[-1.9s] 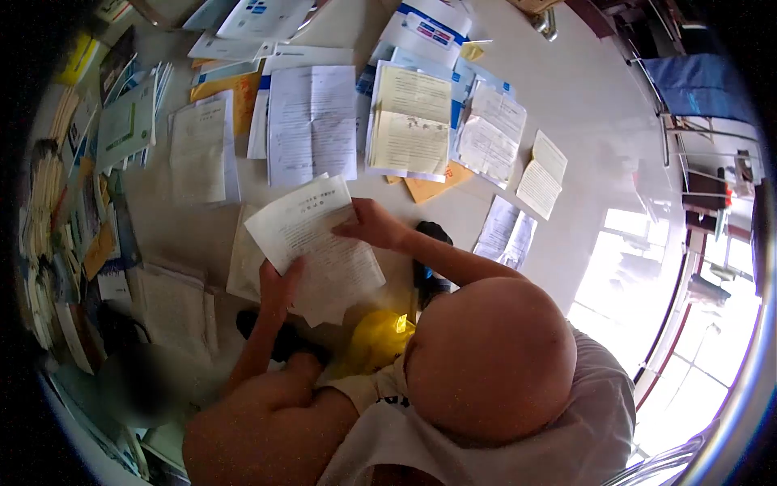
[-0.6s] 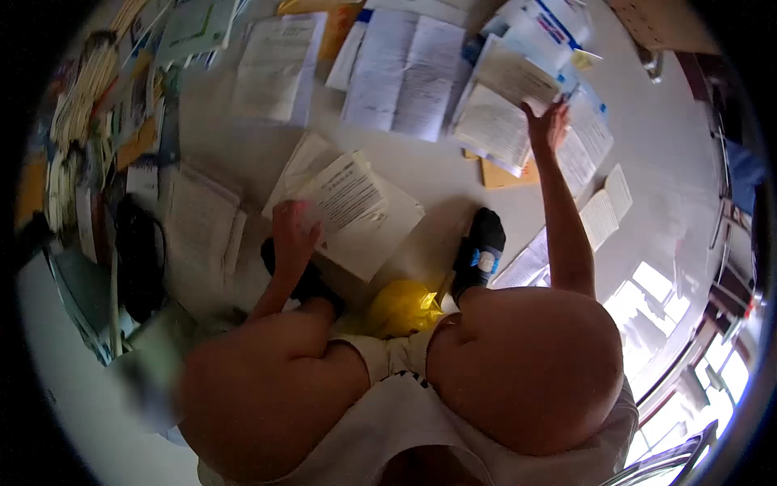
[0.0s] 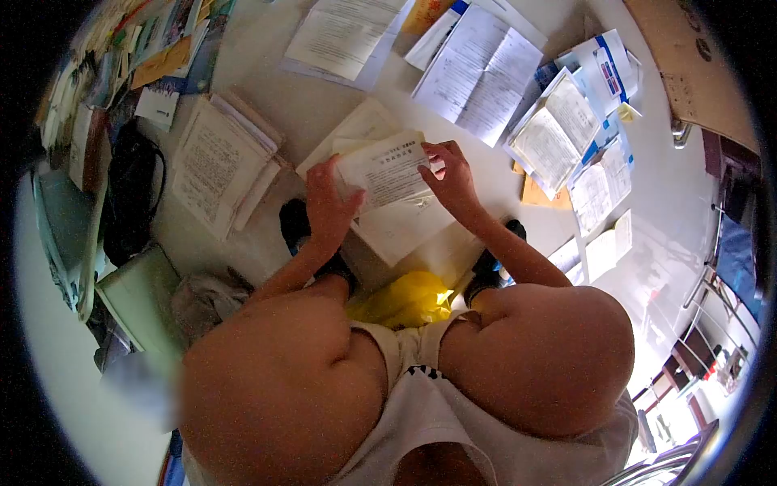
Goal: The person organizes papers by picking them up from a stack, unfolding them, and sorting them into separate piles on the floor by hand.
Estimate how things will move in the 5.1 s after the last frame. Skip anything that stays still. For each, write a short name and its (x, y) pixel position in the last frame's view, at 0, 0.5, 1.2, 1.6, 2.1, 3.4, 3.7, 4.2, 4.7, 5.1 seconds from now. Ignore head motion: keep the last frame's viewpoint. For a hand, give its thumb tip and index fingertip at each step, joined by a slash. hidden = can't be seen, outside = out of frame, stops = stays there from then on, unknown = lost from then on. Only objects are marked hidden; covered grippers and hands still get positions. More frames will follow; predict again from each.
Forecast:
white printed folded sheet: (386, 173) (382, 173) (411, 142) (417, 144) (427, 151) (422, 195) (424, 203) (421, 203) (413, 168) (415, 152)
left hand: (362, 191)/(338, 157) (360, 189)/(334, 154) (376, 146)/(389, 147) (379, 148)/(394, 152) (390, 155)/(393, 153) (421, 177)/(418, 185) (426, 191)/(428, 193) (420, 188)/(418, 200) (353, 151)/(373, 148) (366, 148)/(391, 147)
right hand: (422, 169)/(424, 146) (422, 178)/(421, 168) (457, 149)/(464, 120) (462, 147)/(470, 123) (462, 146)/(467, 116) (423, 171)/(420, 183) (424, 171)/(425, 190) (424, 172)/(413, 186) (470, 143)/(483, 111) (435, 185)/(444, 151)

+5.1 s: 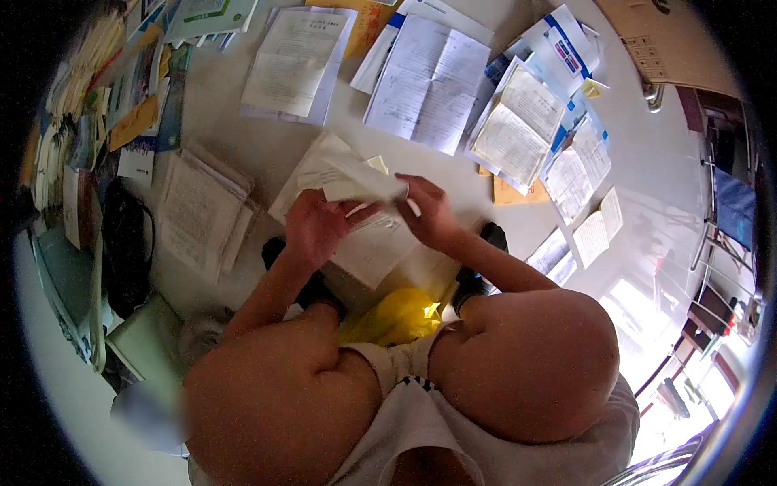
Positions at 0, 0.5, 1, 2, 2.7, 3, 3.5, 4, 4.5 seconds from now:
white printed folded sheet: (364, 180) (439, 89) (433, 80) stops
white printed folded sheet: (341, 193) (341, 193) (358, 192) (326, 205) (341, 205) (357, 196) (486, 202) (610, 245) (595, 226)
left hand: (314, 187)/(335, 182) (338, 190)/(352, 189) (341, 211)/(341, 210) (326, 219)/(305, 191) (335, 229)/(319, 201) (362, 204)/(360, 185) (395, 222)/(395, 200) (382, 219)/(383, 210) (359, 205)/(361, 198)
right hand: (391, 207)/(393, 173) (463, 100)/(462, 94) (462, 93)/(468, 96) (373, 194)/(373, 169) (402, 190)/(404, 181) (421, 153)/(425, 142) (456, 196)/(455, 172) (613, 253)/(613, 246) (604, 235)/(608, 235)

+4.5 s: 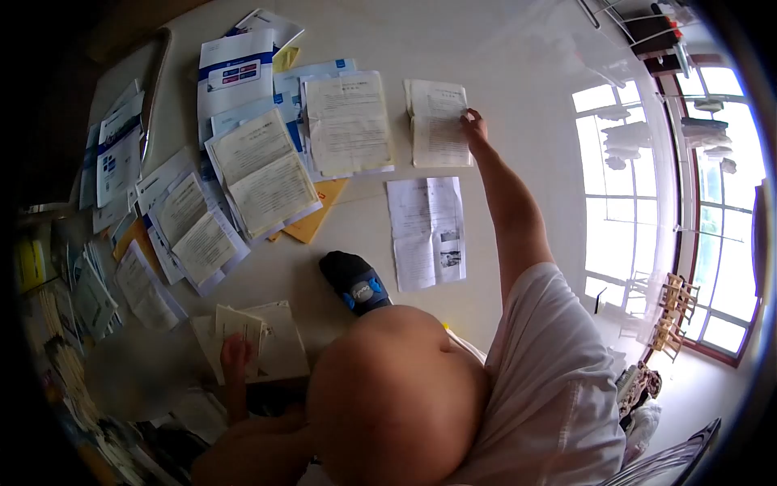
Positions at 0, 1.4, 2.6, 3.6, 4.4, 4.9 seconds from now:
white printed folded sheet: (439, 123) (425, 133) stops
yellowed printed folded sheet: hidden (226, 351) (229, 347) (214, 374) (212, 355) (214, 348)
left hand: (239, 342)/(239, 335) (220, 369)/(209, 367) (224, 364)/(221, 360) (231, 388)/(220, 380) (215, 366)/(201, 359) (212, 362)/(208, 355)
right hand: (459, 117)/(466, 110) (238, 326)/(219, 315) (225, 322)/(217, 316) (237, 352)/(222, 353) (216, 328)/(217, 314) (226, 333)/(214, 315)

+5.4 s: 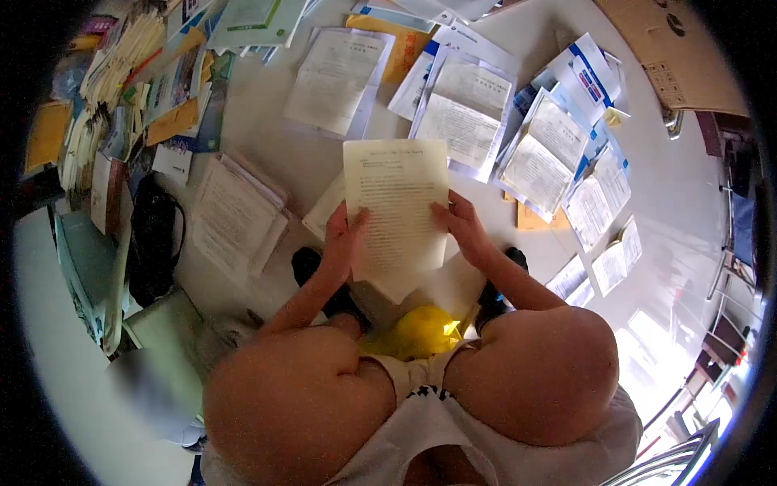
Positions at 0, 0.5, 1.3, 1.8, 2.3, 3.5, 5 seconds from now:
yellowed printed folded sheet: (396, 209) (357, 58) (334, 84) stops
yellowed printed folded sheet: hidden (385, 213) (385, 213) (380, 217) (387, 217) (421, 292) (470, 111)
white printed folded sheet: hidden hidden hidden hidden hidden (384, 221) (410, 223)
left hand: (367, 210)/(371, 198) (364, 226)/(371, 221) (368, 237)/(370, 238) (356, 234)/(335, 212) (365, 237)/(352, 213) (389, 294)/(403, 271) (399, 246)/(389, 216)
right hand: (433, 207)/(426, 197) (382, 30)/(381, 25) (369, 79)/(379, 77) (502, 194)/(502, 187) (423, 218)/(426, 198) (462, 287)/(458, 277) (424, 229)/(424, 200)

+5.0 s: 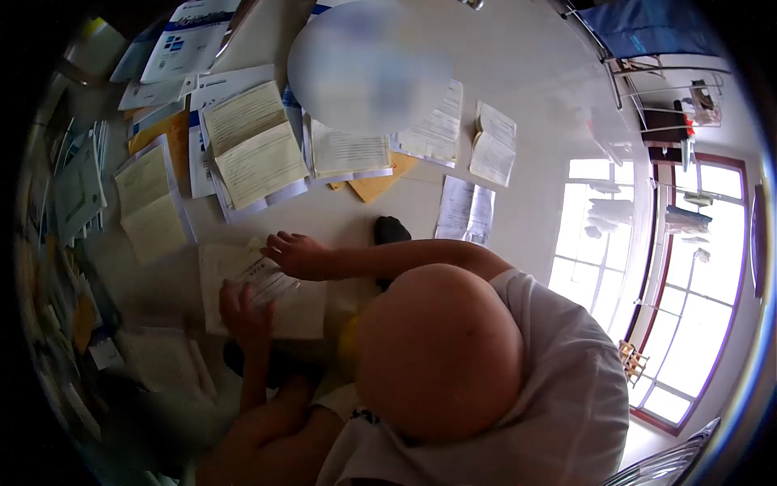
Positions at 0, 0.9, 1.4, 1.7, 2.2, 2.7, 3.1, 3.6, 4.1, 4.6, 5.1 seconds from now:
white printed folded sheet: (265, 277) (248, 274) (248, 269) (279, 267) (433, 141) (430, 113) stops
yellowed printed folded sheet: hidden hidden hidden hidden (260, 280) (263, 278) (256, 284) (248, 289) (245, 283) (232, 293) (263, 272)
left hand: (272, 300)/(247, 285) (244, 297)/(220, 290) (246, 290)/(240, 282) (266, 296)/(254, 280) (254, 295)/(248, 284) (251, 300)/(236, 286) (252, 305)/(228, 289) (235, 309)/(214, 301) (235, 304)/(217, 296) (256, 320)/(244, 314) (275, 320)/(271, 300)
right hand: (283, 270)/(264, 249) (262, 234)/(259, 231) (265, 252)/(256, 228) (295, 242)/(289, 223) (450, 146)/(451, 142) (454, 109)/(464, 111) (407, 138)/(410, 119) (276, 260)/(265, 239) (275, 259)/(260, 237) (281, 215)/(273, 218) (274, 246)/(275, 223)

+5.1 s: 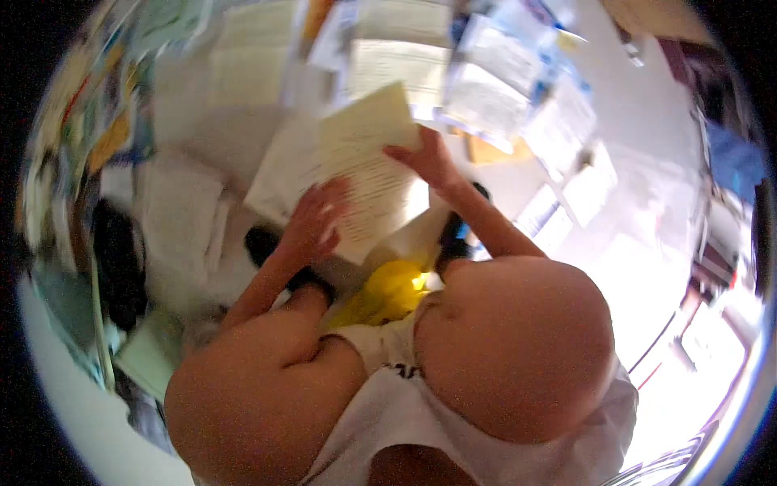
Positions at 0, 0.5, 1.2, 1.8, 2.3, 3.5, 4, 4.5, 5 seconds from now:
yellowed printed folded sheet: (368, 170) (605, 267) (556, 250) (528, 246) (537, 228) (537, 228) (537, 228) hidden hidden
white printed folded sheet: hidden (363, 192) (363, 192) (343, 187) (327, 184) (331, 197) (284, 132) (247, 49) (249, 57)
left hand: (334, 225)/(345, 203) (321, 206)/(318, 187) (313, 201)/(304, 179) (324, 212)/(314, 187) (312, 211)/(286, 184) (306, 220)/(299, 201) (266, 169)/(263, 149) (292, 195)/(288, 184) (290, 207)/(282, 195)
right hand: (384, 152)/(392, 131) (613, 263)/(620, 252) (532, 232)/(545, 226) (520, 220)/(523, 222) (412, 173)/(411, 156) (365, 190)/(357, 176) (311, 116)/(310, 103) (268, 33)/(277, 26) (289, 39)/(296, 28)

